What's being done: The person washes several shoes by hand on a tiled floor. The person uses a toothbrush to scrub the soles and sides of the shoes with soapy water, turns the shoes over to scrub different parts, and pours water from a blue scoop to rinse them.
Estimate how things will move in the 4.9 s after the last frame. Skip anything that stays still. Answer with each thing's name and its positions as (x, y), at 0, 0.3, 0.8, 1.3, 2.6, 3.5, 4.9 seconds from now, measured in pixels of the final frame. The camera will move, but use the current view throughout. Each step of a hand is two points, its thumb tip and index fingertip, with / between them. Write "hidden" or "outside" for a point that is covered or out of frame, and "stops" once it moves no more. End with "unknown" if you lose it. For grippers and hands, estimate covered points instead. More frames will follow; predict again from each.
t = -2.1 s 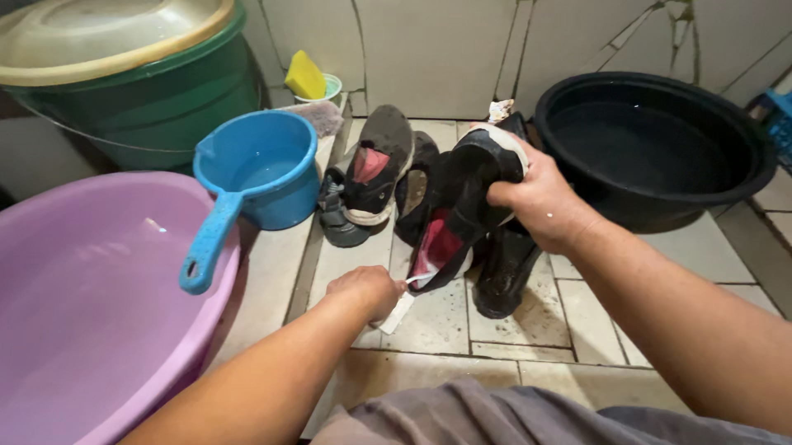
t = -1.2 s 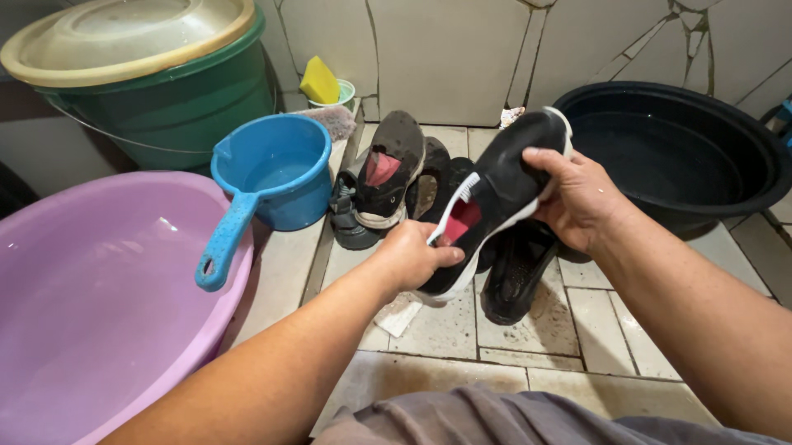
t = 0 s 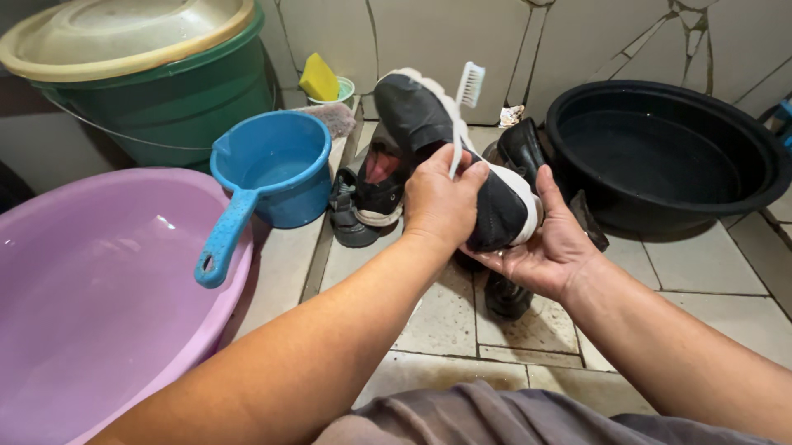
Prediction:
black slip-on shoe with white sole and pink insole: (460, 158) (461, 134) (502, 101) (483, 124) (490, 137) (550, 137) (523, 145)
white toothbrush: (459, 127) (490, 122) (476, 173) (485, 211) (449, 162) (527, 198) (511, 177)
left hand: (484, 165)/(468, 167) (508, 155)/(492, 168) (469, 194)/(468, 215) (488, 222)/(476, 238) (453, 166)/(448, 197) (507, 209)/(491, 229) (504, 183)/(488, 198)
right hand: (548, 162)/(486, 180) (543, 166)/(502, 183) (585, 123)/(531, 138) (571, 135)/(531, 153) (564, 157)/(531, 173) (573, 139)/(536, 165) (552, 154)/(528, 183)

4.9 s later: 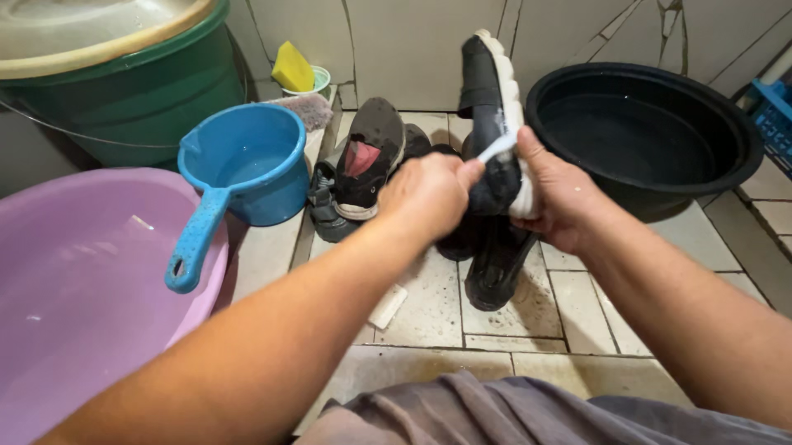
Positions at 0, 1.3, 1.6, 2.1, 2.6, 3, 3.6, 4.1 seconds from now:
black slip-on shoe with white sole and pink insole: (495, 124) (485, 162) (474, 166) (476, 167) (499, 144) (486, 142) (477, 129) (469, 133)
white toothbrush: (484, 156) (462, 153) (399, 95) (416, 102) (499, 166) (481, 149) (466, 148) (458, 139)
left hand: (477, 163)/(463, 179) (455, 164)/(442, 185) (400, 100)/(391, 121) (410, 111)/(403, 134) (486, 178)/(473, 200) (472, 159)/(459, 182) (459, 155)/(449, 177) (453, 147)/(442, 168)
right hand: (524, 131)/(502, 162) (519, 175)/(500, 191) (514, 182)/(487, 197) (519, 182)/(490, 203) (532, 163)/(515, 172) (528, 140)/(499, 170) (512, 126)/(486, 162) (503, 128)/(480, 166)

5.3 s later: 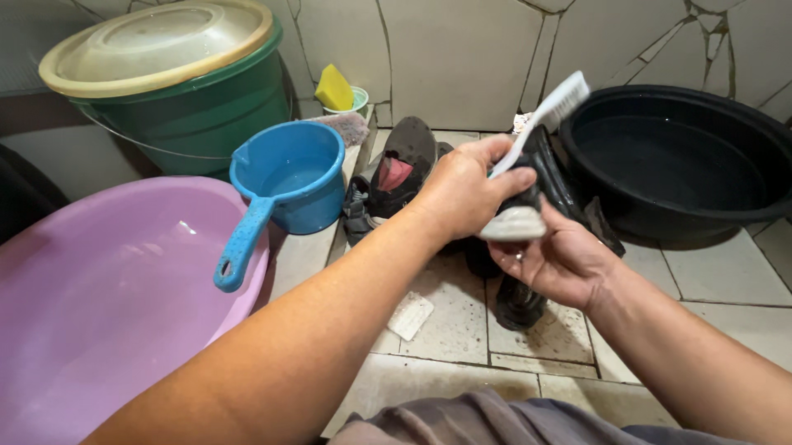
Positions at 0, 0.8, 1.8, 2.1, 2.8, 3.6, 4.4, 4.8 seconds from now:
black slip-on shoe with white sole and pink insole: (515, 198) (537, 192) (530, 187) (539, 193) (550, 205) (525, 219) (523, 216) (517, 211)
white toothbrush: (525, 132) (533, 204) (488, 173) (503, 188) (496, 178) (437, 157) (467, 169) (427, 151)
left hand: (529, 180)/(518, 165) (509, 216)/(498, 231) (479, 185)/(469, 204) (493, 196)/(481, 213) (485, 191)/(472, 209) (435, 166)/(425, 177) (454, 176)/(444, 195) (418, 161)/(408, 172)
right hand: (543, 191)/(501, 202) (556, 182)/(532, 189) (556, 180)/(532, 194) (565, 189)/(542, 200) (575, 207)/(551, 219) (585, 233)/(563, 227) (572, 239)/(546, 205) (583, 250)/(555, 201)

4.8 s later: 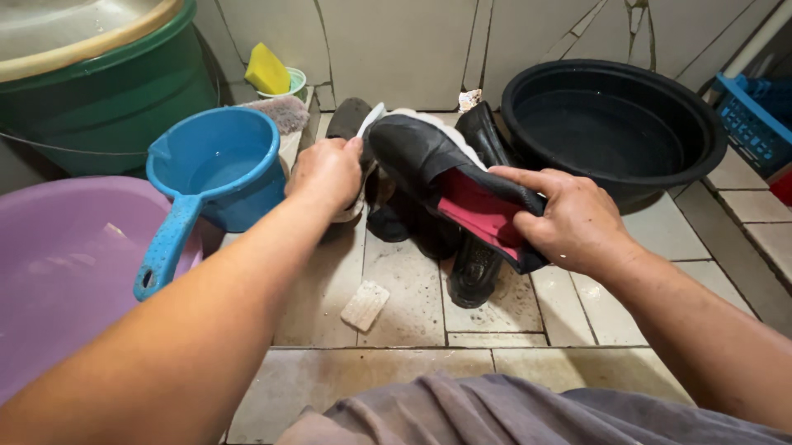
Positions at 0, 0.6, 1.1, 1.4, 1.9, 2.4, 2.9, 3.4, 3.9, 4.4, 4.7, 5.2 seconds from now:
black slip-on shoe with white sole and pink insole: (455, 183) (469, 194) (500, 165) (501, 153) (489, 140) (480, 134) (479, 147) (484, 195) (490, 183) (485, 178) (489, 194) (486, 197)
white toothbrush: (364, 127) (371, 110) (381, 90) (434, 138) (459, 150) (455, 141) (430, 143) (454, 185) (470, 185) (512, 195) (414, 196) (428, 189)
left hand: (354, 138)/(346, 151) (363, 124)/(362, 159) (374, 104)/(373, 141) (424, 141)/(422, 157) (446, 160)/(437, 176) (443, 151)/(431, 168) (420, 154)/(407, 180) (446, 188)/(443, 196) (459, 199)/(452, 208) (498, 208)/(487, 223) (409, 208)/(401, 221) (421, 199)/(415, 212)
right hand: (519, 216)/(491, 170) (536, 221)/(513, 198) (543, 184)/(499, 198) (535, 170)/(495, 188) (508, 144)/(478, 162) (495, 128)/(473, 141) (497, 154)/(453, 174) (577, 176)/(504, 195) (564, 155)/(513, 178) (558, 159)/(526, 176) (556, 178)/(526, 192) (551, 186)/(525, 206)

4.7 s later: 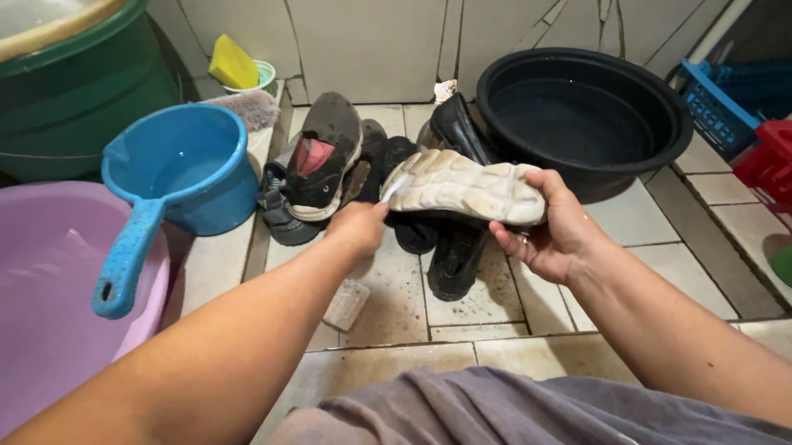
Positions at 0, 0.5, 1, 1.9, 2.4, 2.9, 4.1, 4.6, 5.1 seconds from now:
black slip-on shoe with white sole and pink insole: (463, 189) (460, 192) (462, 188) (464, 188) (461, 189) (452, 191) (456, 214) (450, 224) (455, 227)
white toothbrush: (389, 193) (402, 185) (399, 186) (450, 201) (493, 207) (476, 188) (462, 194) (359, 196) (386, 203)
left hand: (384, 205)/(376, 218) (395, 196)/(390, 209) (393, 194)/(383, 211) (446, 212)/(440, 233) (479, 217)/(473, 228) (459, 204)/(455, 218) (445, 207)/(433, 217) (351, 205)/(341, 217) (378, 213)/(368, 234)
right hand: (528, 172)/(500, 186) (524, 179)/(499, 200) (524, 169)/(503, 191) (535, 160)/(507, 185) (543, 160)/(503, 190) (517, 164)/(491, 186) (478, 231)/(485, 186) (496, 264)/(490, 204) (505, 267)/(503, 212)

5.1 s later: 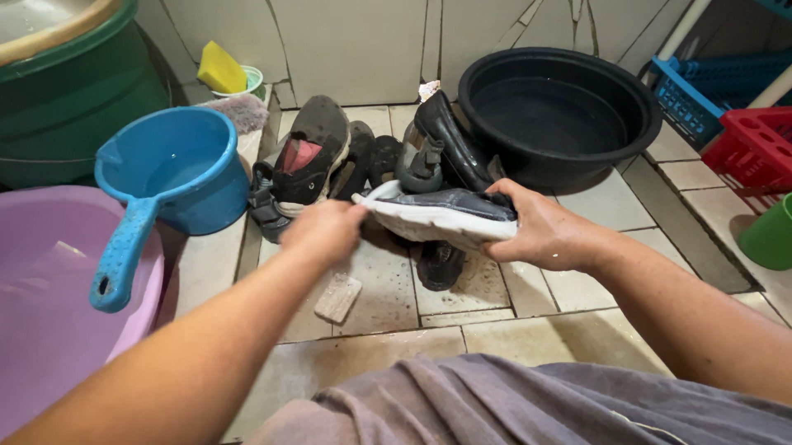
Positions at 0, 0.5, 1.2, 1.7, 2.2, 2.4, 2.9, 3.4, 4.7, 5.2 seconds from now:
black slip-on shoe with white sole and pink insole: (439, 216) (443, 220) (442, 232) (432, 245) (439, 234) (435, 237) (437, 237) (442, 225) (449, 229) (442, 231)
white toothbrush: (372, 197) (433, 202) (366, 213) (377, 249) (426, 228) (395, 238) (421, 230) (389, 204) (439, 208) (371, 212)
left hand: (365, 206)/(356, 228) (420, 211)/(409, 225) (359, 221)/(345, 235) (365, 257)/(354, 269) (414, 238)/(400, 252) (386, 245)/(368, 258) (409, 239)/(400, 251) (380, 214)/(377, 251) (426, 221)/(417, 233) (366, 225)/(357, 241)
right hand: (489, 252)/(486, 200) (491, 256)/(485, 205) (515, 198)/(480, 237) (479, 229)/(478, 226) (474, 211)/(473, 198) (471, 219)/(473, 201) (474, 221)/(472, 201) (482, 230)/(486, 155) (487, 249)/(509, 140) (491, 243)/(505, 145)

